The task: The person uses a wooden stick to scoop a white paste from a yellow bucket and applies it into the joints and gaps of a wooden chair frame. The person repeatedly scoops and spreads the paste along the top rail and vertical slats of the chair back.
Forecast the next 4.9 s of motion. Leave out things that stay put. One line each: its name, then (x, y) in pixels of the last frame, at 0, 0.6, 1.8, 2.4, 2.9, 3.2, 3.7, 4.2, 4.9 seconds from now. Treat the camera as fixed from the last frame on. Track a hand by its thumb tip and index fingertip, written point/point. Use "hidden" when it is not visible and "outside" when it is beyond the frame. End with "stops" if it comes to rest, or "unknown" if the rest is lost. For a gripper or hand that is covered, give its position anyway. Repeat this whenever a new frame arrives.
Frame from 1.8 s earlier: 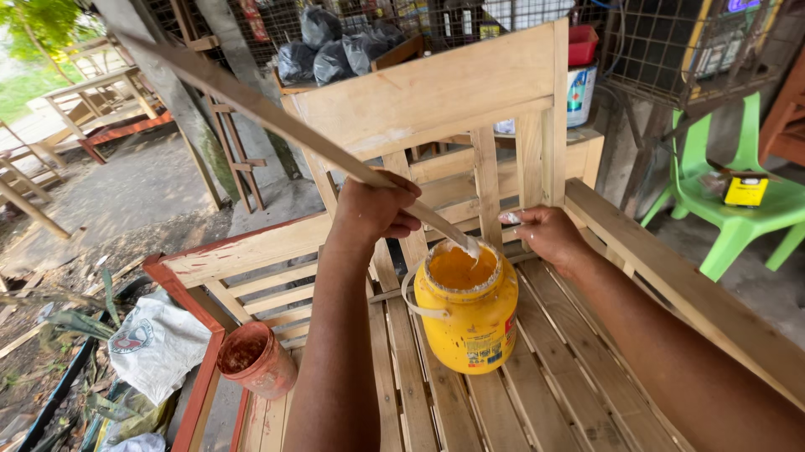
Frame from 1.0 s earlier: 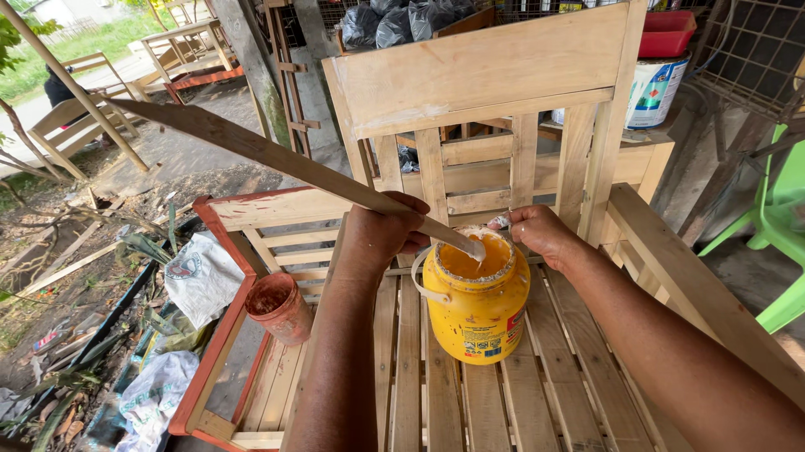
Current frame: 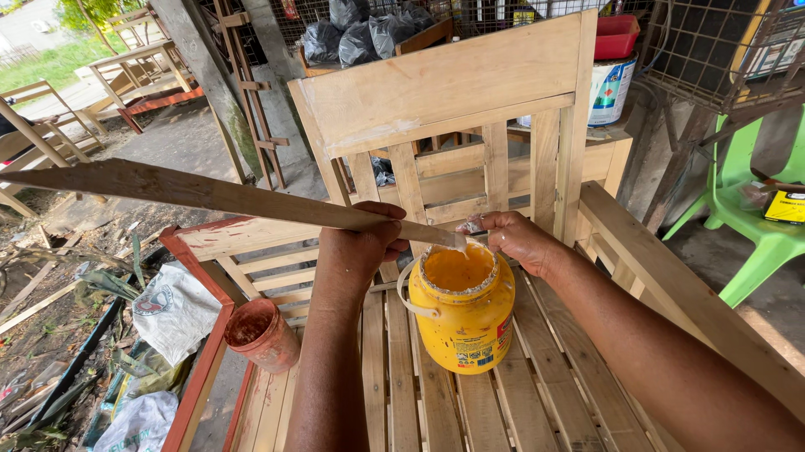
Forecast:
long flat wooden stick: (245, 201) (260, 229) (295, 276) (305, 270) (307, 229) (302, 225) (292, 233) (300, 238) (300, 240)
left hand: (393, 223)/(401, 214) (402, 231)/(408, 221) (390, 247)/(393, 242) (390, 239)/(394, 237) (396, 189)/(400, 187) (381, 183)/(385, 180) (372, 191)/(375, 188) (374, 200)/(376, 197) (375, 202)/(376, 200)
right hand: (491, 247)/(463, 233) (490, 255)/(472, 238) (489, 253)/(470, 238) (494, 254)/(468, 242) (487, 183)/(468, 158) (472, 162)/(445, 142) (465, 160)/(435, 138) (465, 159)/(437, 146) (474, 155)/(446, 141)

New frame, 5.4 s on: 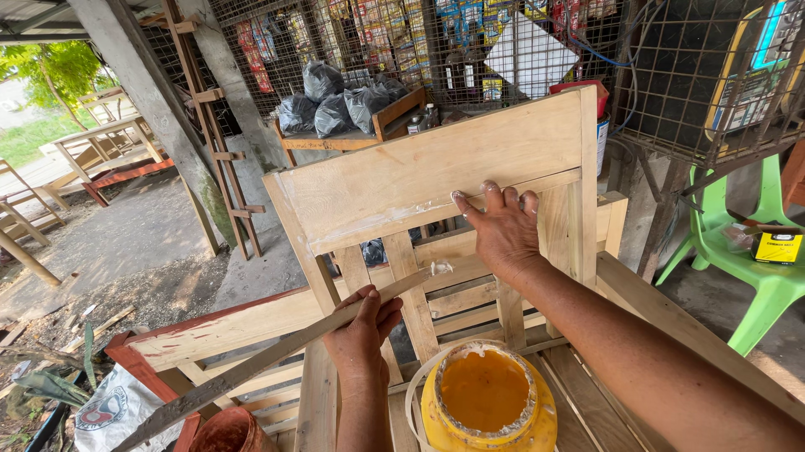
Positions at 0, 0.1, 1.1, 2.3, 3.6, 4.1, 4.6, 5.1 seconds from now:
long flat wooden stick: (288, 344) (288, 344) (297, 349) (311, 318) (305, 332) (301, 338) (301, 336) (326, 316)
left hand: (371, 294)/(372, 289) (373, 294)/(374, 289) (374, 301)/(375, 295) (399, 262)/(397, 256) (382, 276)/(383, 269) (376, 281)/(376, 275) (383, 277)/(382, 270) (409, 263)/(406, 256)
right hand: (488, 225)/(458, 199) (490, 229)/(458, 201) (469, 236)/(443, 211) (502, 228)/(479, 196) (498, 234)/(476, 205) (473, 223)/(439, 213) (462, 222)/(429, 211) (521, 212)/(489, 199)

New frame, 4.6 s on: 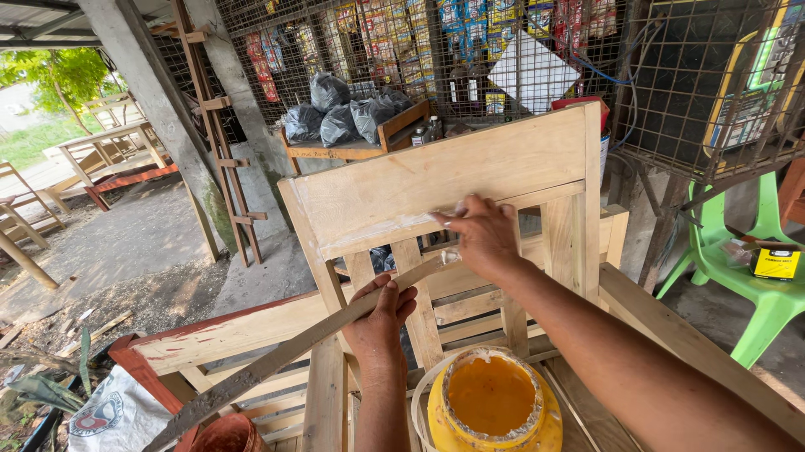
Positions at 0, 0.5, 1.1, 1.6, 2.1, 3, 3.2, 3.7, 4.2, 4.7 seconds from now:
long flat wooden stick: (307, 340) (332, 321) (325, 322) (323, 325) (321, 331) (359, 307) (367, 302) (359, 306) (355, 309) (354, 312)
left hand: (389, 284)/(387, 277) (415, 270)/(412, 264) (405, 272)/(402, 266) (399, 275)/(396, 268) (396, 279)/(393, 274) (431, 256)/(427, 249) (432, 252)/(430, 247) (420, 258)/(418, 252) (412, 262)/(408, 255) (411, 265)/(408, 259)
right hand: (466, 231)/(434, 220) (525, 223)/(494, 210) (522, 230)/(497, 212) (513, 232)/(493, 204) (500, 238)/(475, 214) (534, 239)/(505, 223) (541, 228)/(519, 204) (534, 239)/(503, 209) (523, 238)/(496, 209) (521, 237)/(490, 212)

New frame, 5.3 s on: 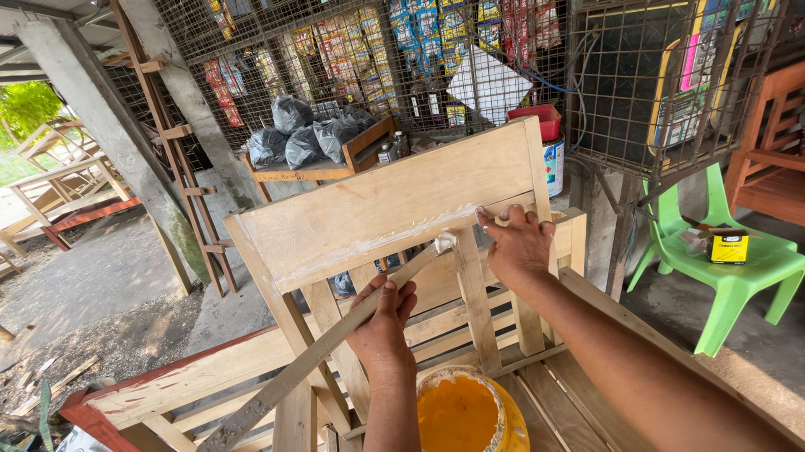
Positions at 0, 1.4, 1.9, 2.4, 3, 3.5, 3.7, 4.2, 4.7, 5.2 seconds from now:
long flat wooden stick: (328, 340) (359, 322) (367, 320) (369, 319) (369, 319) (374, 318) (377, 317) (379, 315) (377, 315) (370, 316)
left hand: (387, 283)/(384, 277) (408, 272)/(403, 267) (419, 264)/(414, 259) (427, 257)/(420, 251) (428, 255)/(420, 250) (434, 254)/(427, 248) (440, 252)/(432, 246) (442, 252)/(434, 247) (437, 254)/(428, 249) (429, 255)/(420, 249)
right hand: (501, 247)/(479, 219) (509, 240)/(484, 216) (514, 235)/(487, 215) (525, 232)/(497, 207) (528, 238)/(503, 213) (517, 229)/(484, 221) (526, 232)/(492, 216) (546, 228)/(527, 195) (534, 242)/(524, 201) (532, 234)/(518, 198)

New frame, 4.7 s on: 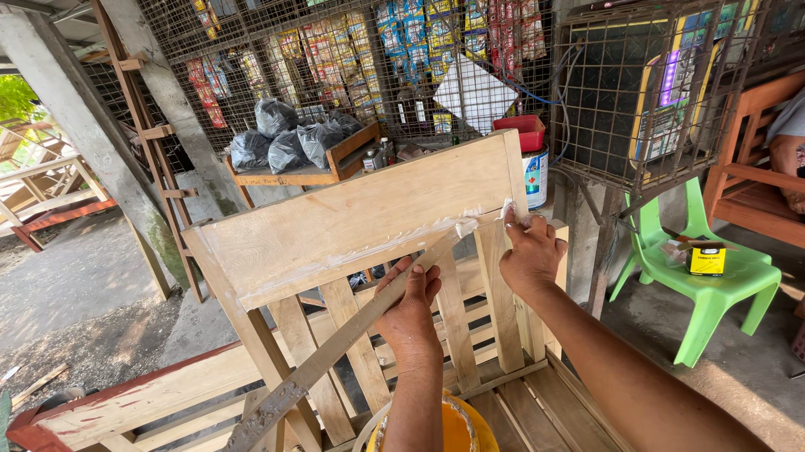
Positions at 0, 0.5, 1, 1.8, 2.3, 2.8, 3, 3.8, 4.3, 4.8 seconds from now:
long flat wooden stick: (352, 330) (345, 331) (341, 333) (352, 327) (354, 329) (361, 329) (364, 327) (370, 325) (368, 324) (362, 327)
left hand: (415, 267)/(407, 261) (407, 268)/(399, 262) (402, 271)/(394, 264) (414, 259)/(407, 252) (418, 262)/(409, 254) (426, 261)/(418, 255) (428, 260)/(419, 253) (435, 257)/(425, 251) (430, 259)/(422, 251) (427, 260)/(419, 253)
right hand: (516, 254)/(507, 213) (514, 246)/(501, 209) (507, 257)/(490, 219) (501, 255)/(480, 219) (539, 251)/(517, 213) (520, 248)/(511, 209) (524, 239)/(498, 208) (536, 246)/(514, 213) (530, 245)/(507, 216) (518, 262)/(491, 225)

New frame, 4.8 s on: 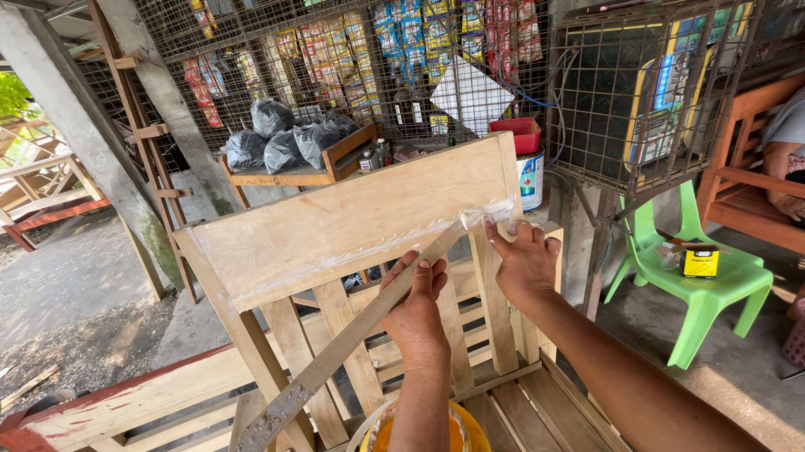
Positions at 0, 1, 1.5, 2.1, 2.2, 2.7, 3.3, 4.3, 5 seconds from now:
long flat wooden stick: (356, 329) (354, 326) (370, 314) (374, 305) stops
left hand: (422, 262)/(414, 255) (418, 264)/(410, 256) (432, 253)/(424, 245) (434, 245)/(425, 237) stops
right hand: (514, 264)/(487, 226) (518, 254)/(513, 208) (522, 226)/(491, 204) (525, 194)/(502, 156) (527, 188)/(501, 161) (522, 176)/(498, 150) (525, 197)/(499, 178) (532, 225)/(507, 193) (526, 194)/(503, 157)

